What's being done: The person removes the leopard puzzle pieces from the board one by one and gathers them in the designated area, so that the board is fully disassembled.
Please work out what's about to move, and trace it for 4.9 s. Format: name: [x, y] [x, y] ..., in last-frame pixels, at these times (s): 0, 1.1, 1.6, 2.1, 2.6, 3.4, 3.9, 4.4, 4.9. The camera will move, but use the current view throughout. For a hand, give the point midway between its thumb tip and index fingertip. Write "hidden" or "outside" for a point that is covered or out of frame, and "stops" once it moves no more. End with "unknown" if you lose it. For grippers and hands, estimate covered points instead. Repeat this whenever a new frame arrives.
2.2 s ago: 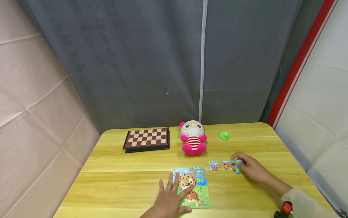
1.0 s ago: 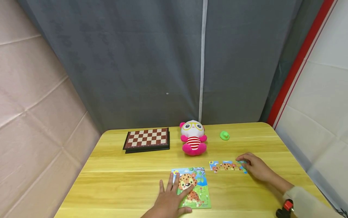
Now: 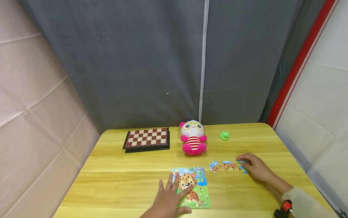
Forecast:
left hand: [194, 199] [191, 198] [181, 191] [175, 190] [177, 191] unknown
right hand: [239, 163] [228, 164] [216, 167] [203, 171] [190, 177] [178, 183] [176, 188] stops

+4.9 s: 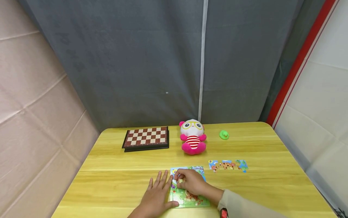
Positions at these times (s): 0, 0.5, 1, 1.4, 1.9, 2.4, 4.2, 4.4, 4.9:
puzzle piece with purple flower and leopard cheek: [176, 185] [177, 185] [178, 184] [181, 183] [188, 181] [202, 181] [216, 182] stops
right hand: [175, 186] [175, 184] [177, 182] [179, 180] [185, 178] [196, 176] [213, 181] stops

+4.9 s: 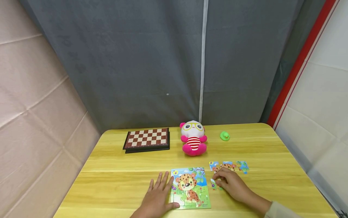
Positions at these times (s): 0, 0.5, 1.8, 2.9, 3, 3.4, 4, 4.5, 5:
right hand: [214, 183] [214, 183] [198, 181] [184, 187] stops

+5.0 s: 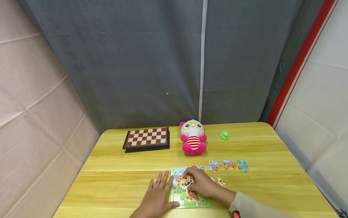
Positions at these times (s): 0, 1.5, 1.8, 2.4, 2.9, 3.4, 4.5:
puzzle piece with leopard nose and face: [189, 185] [189, 185] [189, 185] [189, 185] [188, 185] [189, 185] [210, 185]
right hand: [185, 185] [184, 184] [185, 183] [185, 183] [185, 179] [185, 179] [206, 179]

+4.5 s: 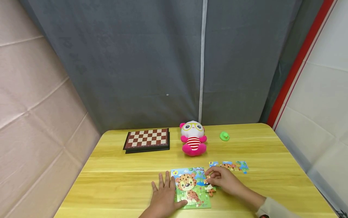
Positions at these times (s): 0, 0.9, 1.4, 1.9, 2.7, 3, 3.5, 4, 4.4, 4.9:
puzzle piece with leopard nose and face: [210, 186] [227, 184] [235, 183] stops
right hand: [206, 180] [224, 178] [233, 178] [232, 178] [232, 179] [232, 178] [232, 178] [226, 177] [216, 177] [206, 181]

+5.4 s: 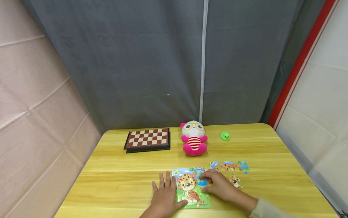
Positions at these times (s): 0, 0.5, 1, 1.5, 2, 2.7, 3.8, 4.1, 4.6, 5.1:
blue and green edge puzzle piece: [202, 186] [202, 186] [202, 186] [202, 185] [201, 184] [201, 183] [221, 182] [228, 181] [242, 179] [249, 181]
right hand: [200, 186] [199, 191] [199, 191] [198, 190] [197, 187] [200, 185] [220, 182] [227, 180] [240, 179] [247, 181]

